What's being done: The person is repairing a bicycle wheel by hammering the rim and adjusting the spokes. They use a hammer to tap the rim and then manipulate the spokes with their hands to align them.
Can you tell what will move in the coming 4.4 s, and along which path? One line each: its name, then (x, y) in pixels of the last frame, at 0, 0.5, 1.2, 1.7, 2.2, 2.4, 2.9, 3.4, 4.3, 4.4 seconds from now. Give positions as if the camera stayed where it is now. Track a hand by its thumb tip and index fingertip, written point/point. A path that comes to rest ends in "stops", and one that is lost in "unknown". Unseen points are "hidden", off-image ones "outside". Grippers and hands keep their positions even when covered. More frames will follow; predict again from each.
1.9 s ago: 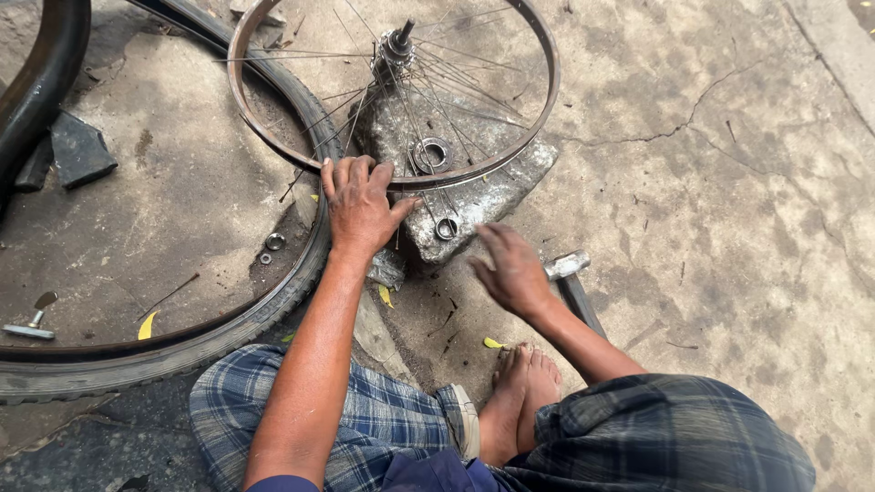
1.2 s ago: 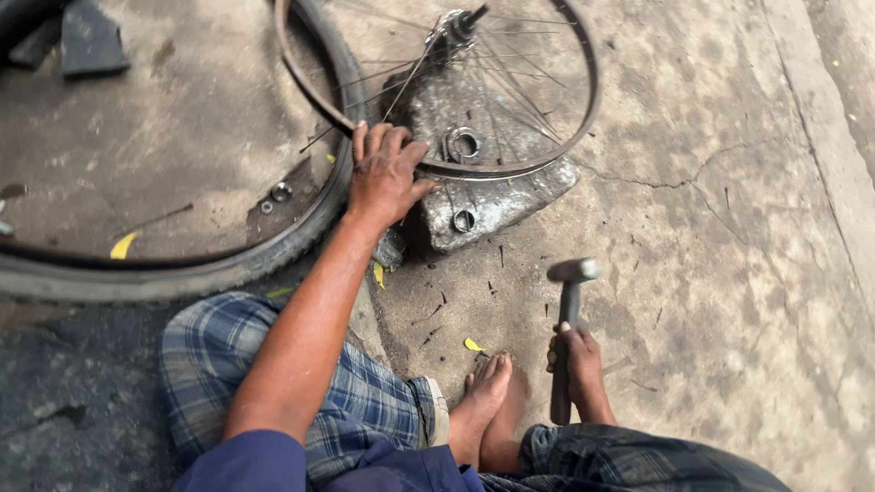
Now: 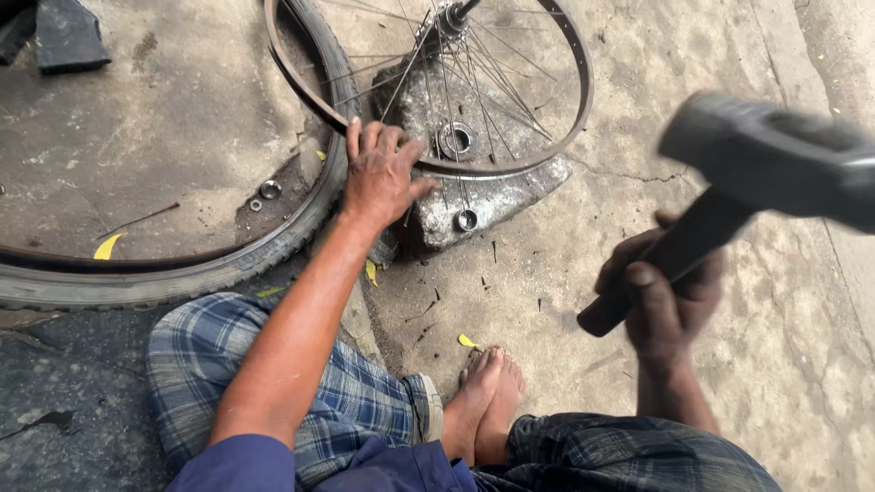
hammer: (718, 212) (592, 235) (544, 268) (542, 264) (509, 290) (515, 295) (551, 306) (587, 303) stops
rusty bicycle wheel rim: (429, 55) (434, 53) (451, 61) (455, 77) (461, 70) (461, 62) (456, 67) (464, 73) (451, 49) (450, 47)
wheel hub with spokes: (446, 25) (445, 23) (429, 19) (431, 16) (427, 9) (417, 3) (417, 11) (426, 6) (439, 34) (440, 24)
left hand: (437, 191)/(424, 147) (435, 173)/(423, 149) (451, 167)/(448, 158) (459, 195)/(454, 185) (461, 177)/(451, 171) (453, 169)/(449, 158) (456, 176)/(449, 164) (477, 183)/(467, 182) (454, 177)/(438, 165) (452, 175)/(440, 161)
right hand: (641, 263)/(664, 218) (568, 280)/(578, 251) (530, 300)/(535, 277) (528, 303)/(536, 274) (501, 320)/(501, 299) (511, 327)/(506, 307) (549, 315)/(560, 305) (491, 227)/(477, 234) (462, 233)/(461, 247) (463, 231)/(460, 243)

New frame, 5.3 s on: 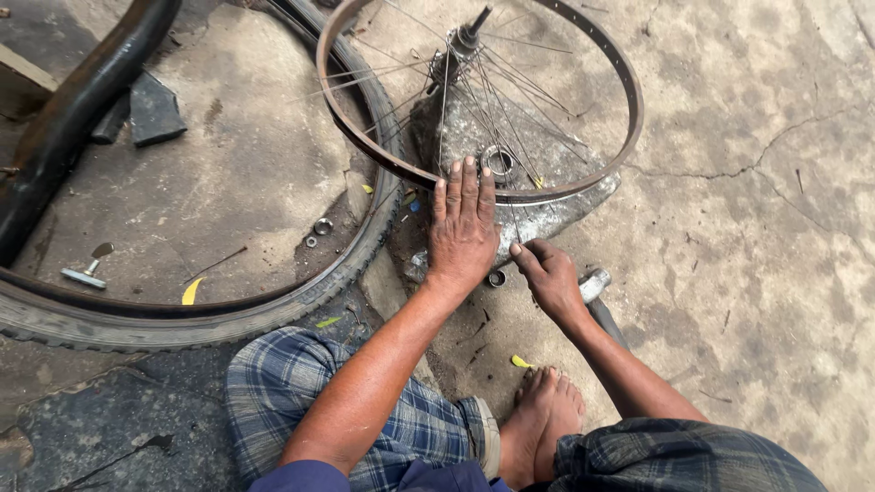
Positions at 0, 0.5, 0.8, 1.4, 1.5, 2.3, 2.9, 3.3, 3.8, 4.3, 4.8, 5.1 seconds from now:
hammer: (602, 312) (602, 312) (602, 312) (602, 312) (602, 312) (602, 312) (602, 312) (614, 319) (611, 280) (565, 275) (649, 255) (556, 282)
rusty bicycle wheel rim: (479, 85) (482, 89) (482, 89) (496, 84) (499, 87) (490, 87) (491, 85) (478, 81) (467, 89) (460, 83) (463, 83) (461, 91)
small metal bearing cup: (495, 279) (499, 277) (501, 277) (506, 275) (505, 277) (538, 242) (513, 232) stops
left hand: (493, 220)/(481, 171) (567, 297)/(557, 290) (548, 280)/(542, 284) (501, 227)/(516, 190) (499, 228)/(514, 193) (496, 217)/(515, 190) (484, 221)/(511, 192) (484, 220)/(507, 188) (478, 212)/(497, 176) (471, 207)/(490, 180) (473, 207)/(491, 178) (472, 214)/(488, 181)
right hand: (515, 246)/(517, 260) (576, 278)/(552, 249) (552, 305)/(512, 286) (502, 312)/(502, 277) (503, 303)/(498, 274) (530, 257)/(550, 223) (563, 283)/(582, 263) (596, 333)/(619, 328) (615, 317)/(621, 296) (561, 295)/(567, 274) (595, 270)/(614, 247) (552, 300)/(559, 276)

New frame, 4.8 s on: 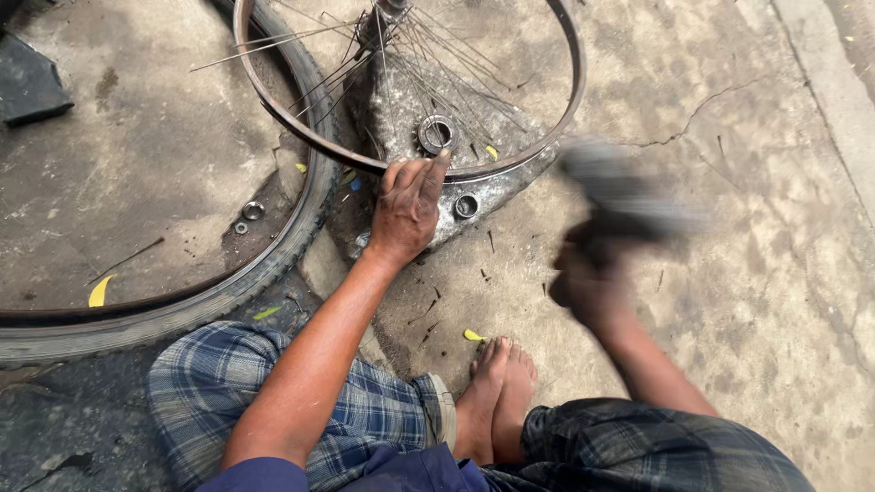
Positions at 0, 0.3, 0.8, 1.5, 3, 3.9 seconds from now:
hammer: (608, 219) (514, 257) (569, 238) (575, 344) (633, 391) (632, 383)
rusty bicycle wheel rim: (407, 55) (406, 64) (411, 64) (419, 79) outside (83, 156)
left hand: (425, 187)/(442, 155) (424, 195)/(439, 159) (429, 194)/(451, 163) (435, 179)/(435, 177) (161, 71)/(153, 55) (198, 334)/(234, 250)
right hand: (550, 244)/(566, 221) (509, 278)/(515, 254) (556, 273)/(567, 247) (563, 342)/(583, 330) (581, 351)/(610, 331) (610, 342)/(615, 331)

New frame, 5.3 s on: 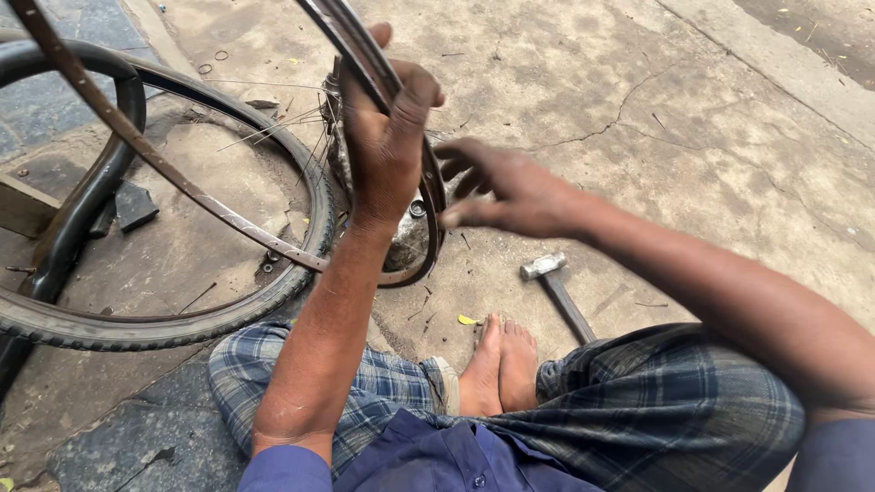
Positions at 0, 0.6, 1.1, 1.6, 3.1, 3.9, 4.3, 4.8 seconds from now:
rusty bicycle wheel rim: (246, 109) (254, 108) (250, 99) (221, 88) (285, 122) (291, 74) (257, 78) (298, 77)
reddish rim tape strip: hidden hidden hidden hidden hidden (479, 216) (460, 232) (421, 176)
left hand: (424, 77)/(388, 34) (418, 208)/(424, 196) (426, 186)/(409, 148) (377, 15)/outside unknown
right hand: (446, 226)/(444, 152) (450, 206)/(457, 163) (440, 222)/(430, 172) (460, 199)/(466, 166) (470, 164)/(482, 148) (448, 177)/(466, 162) (441, 198)/(460, 179) (464, 202)/(436, 159)

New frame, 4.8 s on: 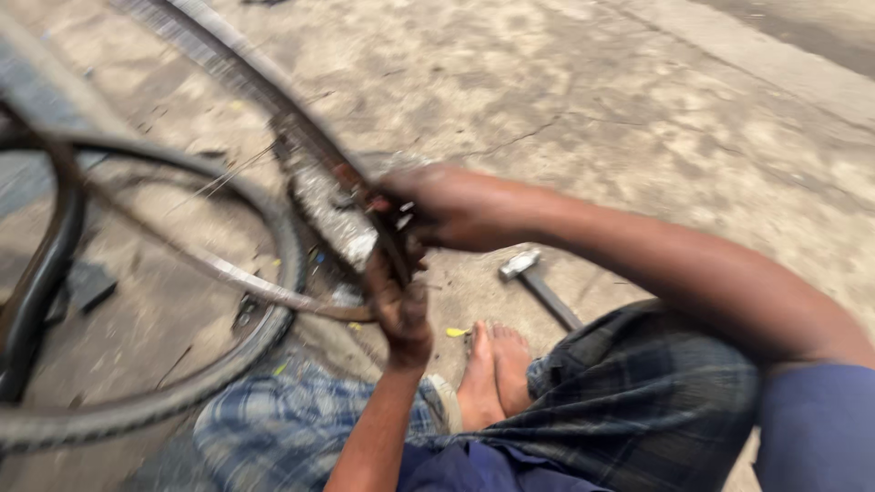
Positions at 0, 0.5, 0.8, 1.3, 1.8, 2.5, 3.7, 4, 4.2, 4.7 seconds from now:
rusty bicycle wheel rim: (212, 144) (201, 151) (197, 156) (175, 170) (250, 167) (282, 176) (408, 133) (408, 124) (399, 122) (392, 138)
wheel hub with spokes: (284, 137) (284, 137) (284, 137) (284, 137) (284, 137) (284, 137) (306, 121) (302, 117) (301, 122) (304, 132)
reddish rim tape strip: (383, 205) (416, 171) (416, 168) hidden hidden (475, 220) stops
left hand: (420, 285)/(387, 237) (401, 288)/(389, 232) (392, 249)/(415, 242) (338, 253)/(376, 246) (441, 281)/(433, 276) (382, 261)/(362, 249) (328, 135)/(290, 107) (330, 120)/(288, 95) (317, 118)/(297, 105) (322, 121)/(310, 114)
right hand: (404, 234)/(370, 197) (414, 174)/(405, 172) (406, 187)/(414, 182) (441, 142)/(444, 87) (357, 210)/(356, 129) (422, 185)/(406, 130) (532, 141)/(527, 124) (530, 124)/(528, 114) (523, 117)/(523, 106) (518, 114)/(516, 96)

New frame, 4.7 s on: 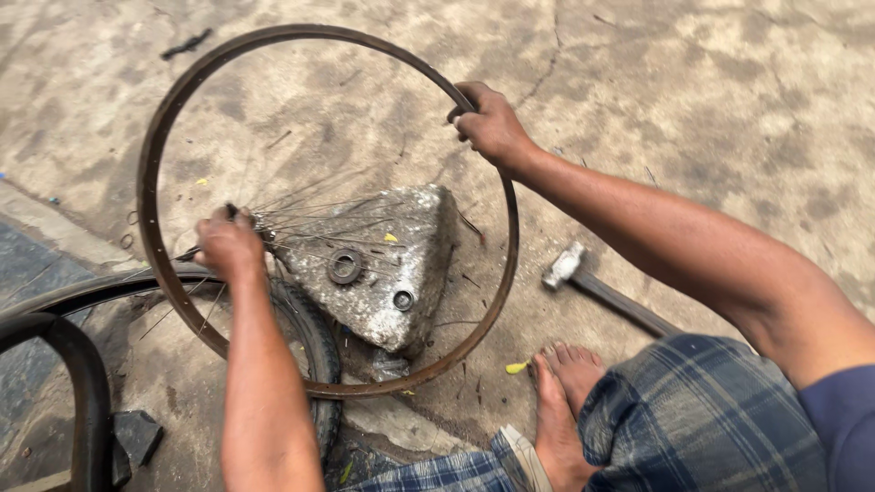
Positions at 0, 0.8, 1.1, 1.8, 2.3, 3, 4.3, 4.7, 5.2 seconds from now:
rusty bicycle wheel rim: (330, 210) (410, 247) (370, 295) stops
wheel hub with spokes: (235, 235) (216, 316) (232, 422) (296, 464) (310, 403) (405, 403) hidden (355, 408) (334, 449)
left hand: (246, 215)/(230, 212) (218, 294)/(220, 290) (244, 380)/(246, 369) (300, 413)/(302, 391) (311, 367)/(314, 351) (412, 373)/(402, 355) (402, 371)/(397, 330) (296, 451)/(323, 395) (322, 447)/(344, 392)
right hand: (462, 122)/(452, 94) (501, 155)/(507, 136) (503, 186)/(492, 156) (587, 210)/(571, 183) (446, 462)/(429, 344) (474, 366)/(425, 346) (389, 423)/(385, 377) (490, 407)/(483, 338) (397, 452)/(381, 401)

